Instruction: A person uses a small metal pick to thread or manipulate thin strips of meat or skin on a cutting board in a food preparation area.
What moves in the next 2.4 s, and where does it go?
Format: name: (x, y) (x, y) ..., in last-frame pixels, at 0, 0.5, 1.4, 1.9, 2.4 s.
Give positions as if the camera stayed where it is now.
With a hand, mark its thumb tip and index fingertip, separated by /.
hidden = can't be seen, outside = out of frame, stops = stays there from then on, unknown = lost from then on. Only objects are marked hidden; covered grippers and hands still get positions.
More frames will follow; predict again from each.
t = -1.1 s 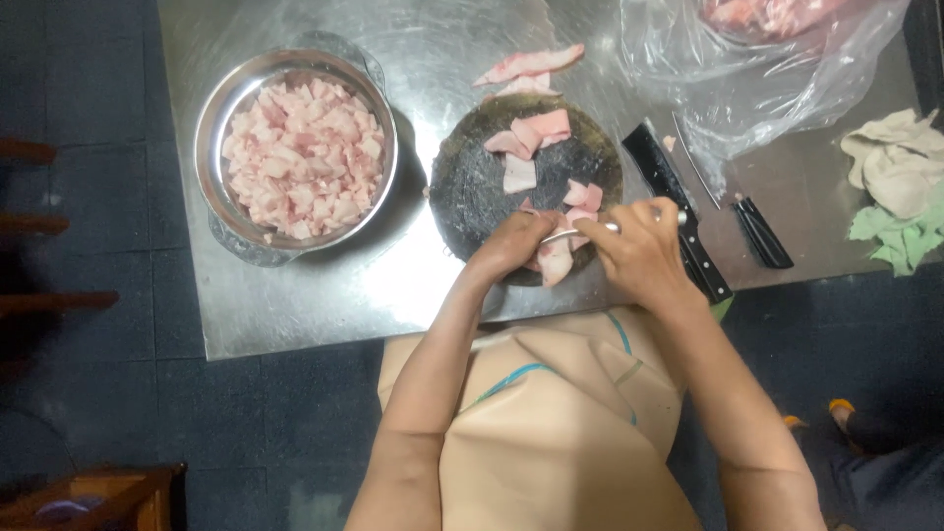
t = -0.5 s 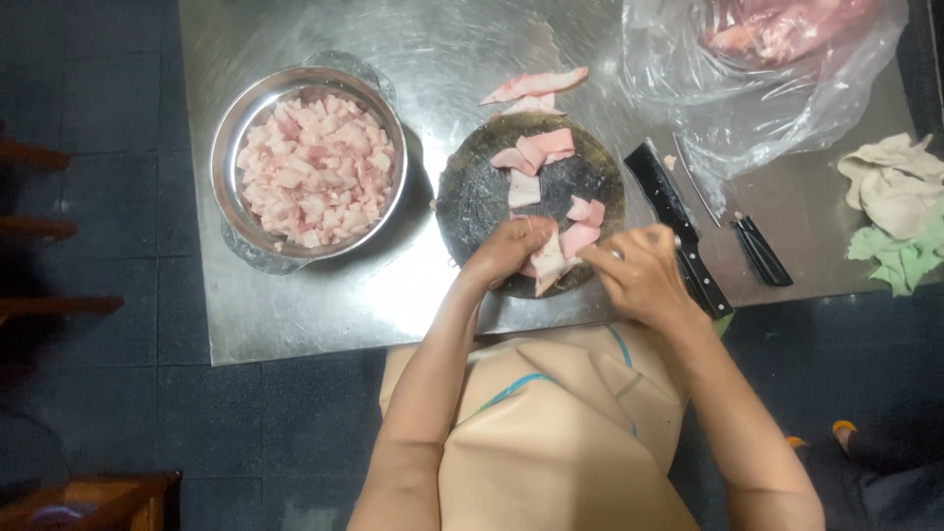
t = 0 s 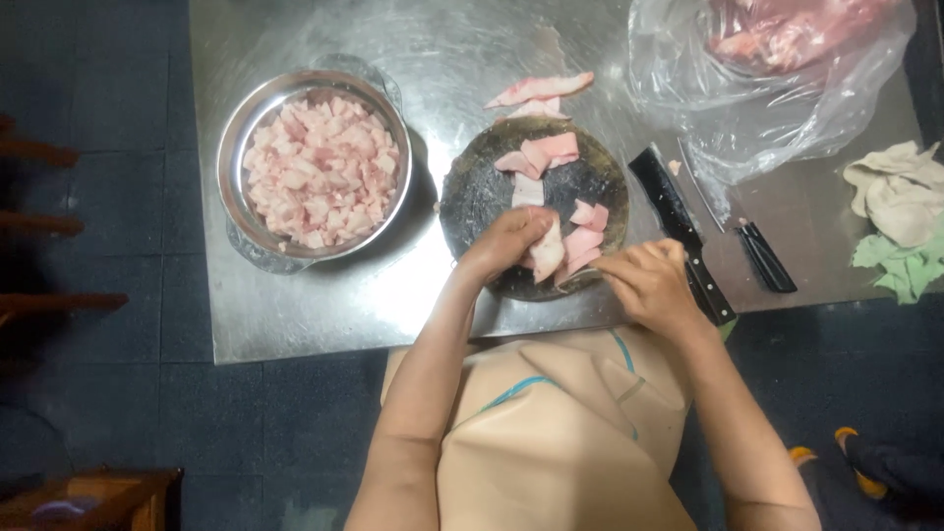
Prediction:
small silver knife: (614, 261) (615, 259) (633, 267) (624, 265) (625, 248)
left hand: (549, 220)/(556, 218) (560, 209)/(558, 223) (561, 216)/(552, 224) (563, 219)/(553, 222) (573, 236)/(560, 235)
right hand: (605, 274)/(595, 264) (600, 265)/(586, 259) (619, 272)/(603, 264) (608, 271)/(589, 260) (607, 254)/(593, 244)

